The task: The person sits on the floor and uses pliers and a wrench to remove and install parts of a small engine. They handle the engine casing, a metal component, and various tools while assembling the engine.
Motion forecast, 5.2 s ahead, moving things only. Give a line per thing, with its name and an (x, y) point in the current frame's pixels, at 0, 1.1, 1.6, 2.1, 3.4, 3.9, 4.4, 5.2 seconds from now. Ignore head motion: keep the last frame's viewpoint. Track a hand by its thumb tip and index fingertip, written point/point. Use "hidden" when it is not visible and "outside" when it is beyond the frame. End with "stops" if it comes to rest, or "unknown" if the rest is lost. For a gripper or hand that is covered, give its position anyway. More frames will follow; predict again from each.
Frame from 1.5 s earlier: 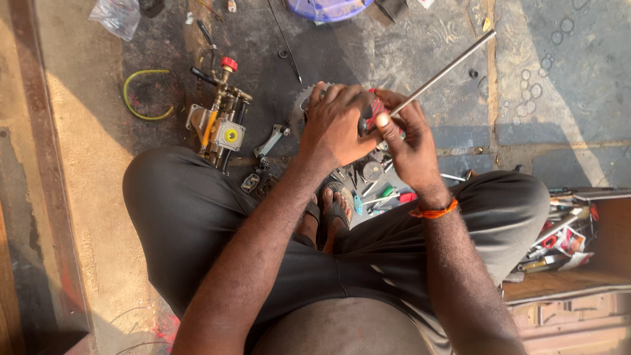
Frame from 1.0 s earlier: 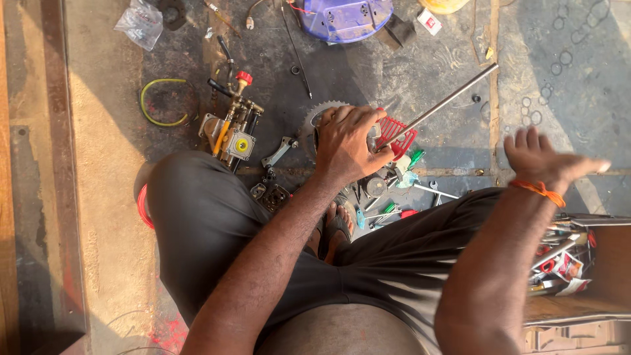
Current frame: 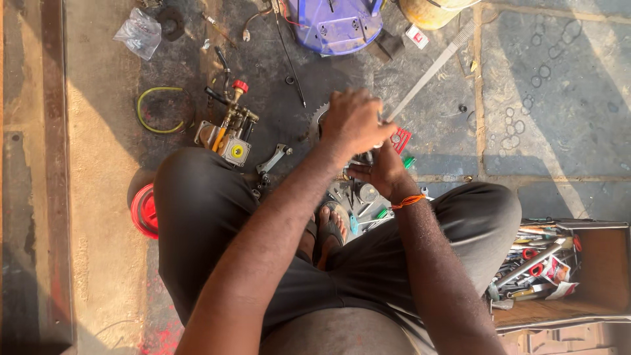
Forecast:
small grey engine block: (357, 143) (344, 155) (339, 155) (341, 154) (356, 144) (357, 156) (357, 168) (357, 166)
long steel socket wrench: (424, 79) (423, 93) (421, 116) (425, 118) (315, 134) (325, 139) (336, 134) (336, 122)
left hand: (393, 125)/(375, 112) (388, 141)/(369, 124) (385, 157)/(355, 118) (386, 162)/(365, 125) (372, 139)/(366, 120) (358, 125)/(365, 131) (353, 120)/(370, 122) (332, 103)/(354, 107)
right hand: (382, 123)/(359, 132) (354, 160)/(335, 164) (436, 133)/(406, 140) (602, 148)/(526, 120) (399, 122)/(398, 111) (394, 131)/(382, 133) (382, 137)/(374, 137) (383, 131)/(376, 135)

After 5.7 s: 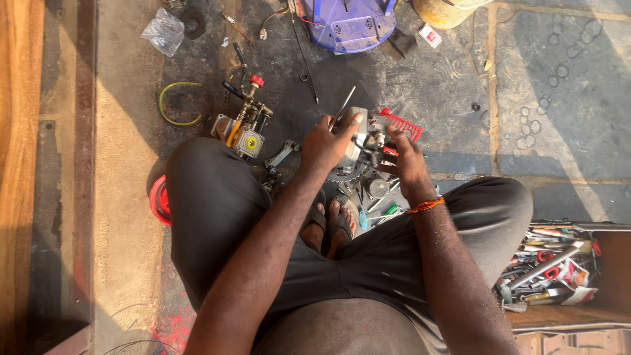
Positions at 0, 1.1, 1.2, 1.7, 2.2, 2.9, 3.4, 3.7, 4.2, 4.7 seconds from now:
left hand: (360, 116)/(334, 123) (361, 129)/(328, 126) (359, 129)/(327, 130) stops
right hand: (397, 128)/(388, 131) (383, 144)/(390, 157) (379, 145)/(387, 159) (379, 140)/(388, 156) (381, 143)/(392, 154) (380, 143)/(394, 150) stops

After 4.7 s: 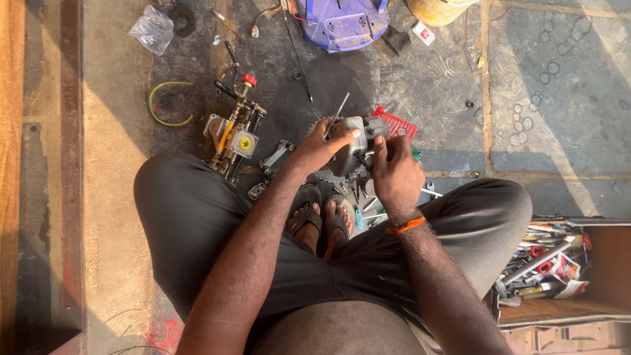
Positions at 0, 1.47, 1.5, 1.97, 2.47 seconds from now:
long steel socket wrench: (333, 119) (345, 154) stops
white spark plug: hidden (376, 174) (375, 175) (369, 179) (361, 175)
left hand: (354, 134)/(328, 121) (360, 173)/(368, 167) (360, 174)/(369, 167) (358, 174)/(370, 166) (357, 173)/(367, 160)
right hand: (376, 142)/(389, 147) (391, 172)/(371, 174) (390, 172)/(371, 174) (381, 177)/(365, 169) (375, 175)/(349, 165)

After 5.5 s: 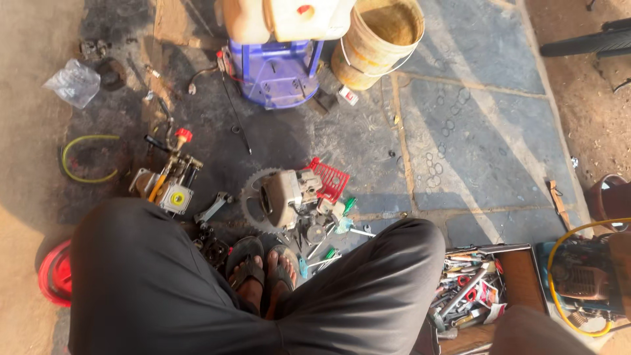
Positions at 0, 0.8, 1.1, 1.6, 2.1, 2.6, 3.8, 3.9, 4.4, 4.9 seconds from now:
left hand: (109, 273)/(118, 277) (60, 228)/(95, 230) (86, 206)/(94, 205) (198, 179)/(181, 162) (296, 210)/(257, 182) (300, 209)/(265, 180) (290, 199)/(267, 181) (293, 201)/(268, 180) (268, 183)/(251, 180) (275, 190)/(263, 180)
right hand: outside (410, 225)/(425, 219) (400, 227)/(431, 220) (375, 226)/(415, 210) (307, 187)/(318, 172) (319, 182)/(317, 176) (312, 211)/(324, 194) (314, 204)/(324, 191) (304, 199)/(310, 188) (333, 181)/(335, 181)

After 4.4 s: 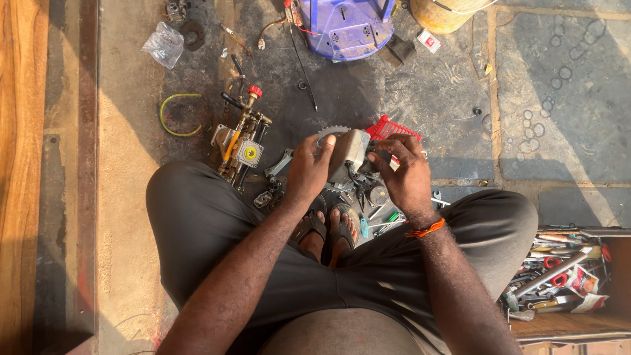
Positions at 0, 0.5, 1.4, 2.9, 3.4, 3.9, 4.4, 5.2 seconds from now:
left hand: (332, 142)/(315, 138) (339, 148)/(327, 138) (339, 172)/(331, 164) (317, 205)/(326, 210) (327, 214)/(335, 217) (336, 224)/(341, 228) (330, 231)/(343, 243) (334, 250)/(345, 260)
right hand: (368, 160)/(376, 148) (402, 141)/(404, 142) (349, 195)/(339, 184) (355, 195)/(362, 200) (336, 200)/(328, 203) (340, 199)/(337, 203) (340, 197)/(332, 195) (336, 240)/(334, 246)

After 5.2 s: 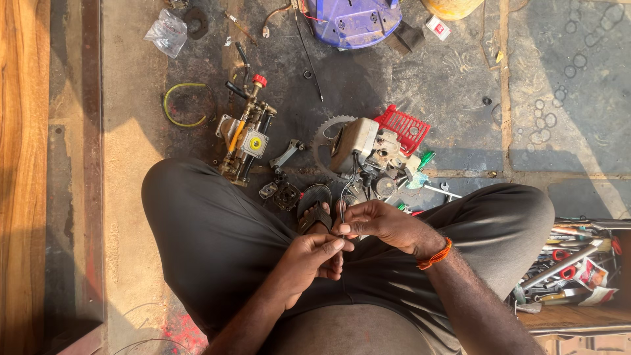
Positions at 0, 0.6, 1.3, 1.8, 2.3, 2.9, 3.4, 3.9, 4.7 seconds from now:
small grey engine block: (366, 150) (366, 150) (366, 150) (366, 150) (370, 150) (356, 138) (354, 148) (356, 142) (354, 143)
left hand: (341, 241)/(352, 251) (343, 244)/(351, 256) (339, 232)/(327, 217) (357, 163)/(314, 123) (364, 173)/(339, 130) (346, 136)/(340, 115) (354, 126)/(341, 126) (361, 152)/(338, 120) (353, 163)/(329, 119)
right hand: (343, 231)/(341, 237) (366, 174)/(349, 181) (362, 221)/(360, 219) (405, 157)/(407, 156) (377, 176)/(400, 138) (372, 161)/(388, 138) (367, 159)/(378, 150) (366, 167)/(376, 153) (377, 168)/(389, 157)

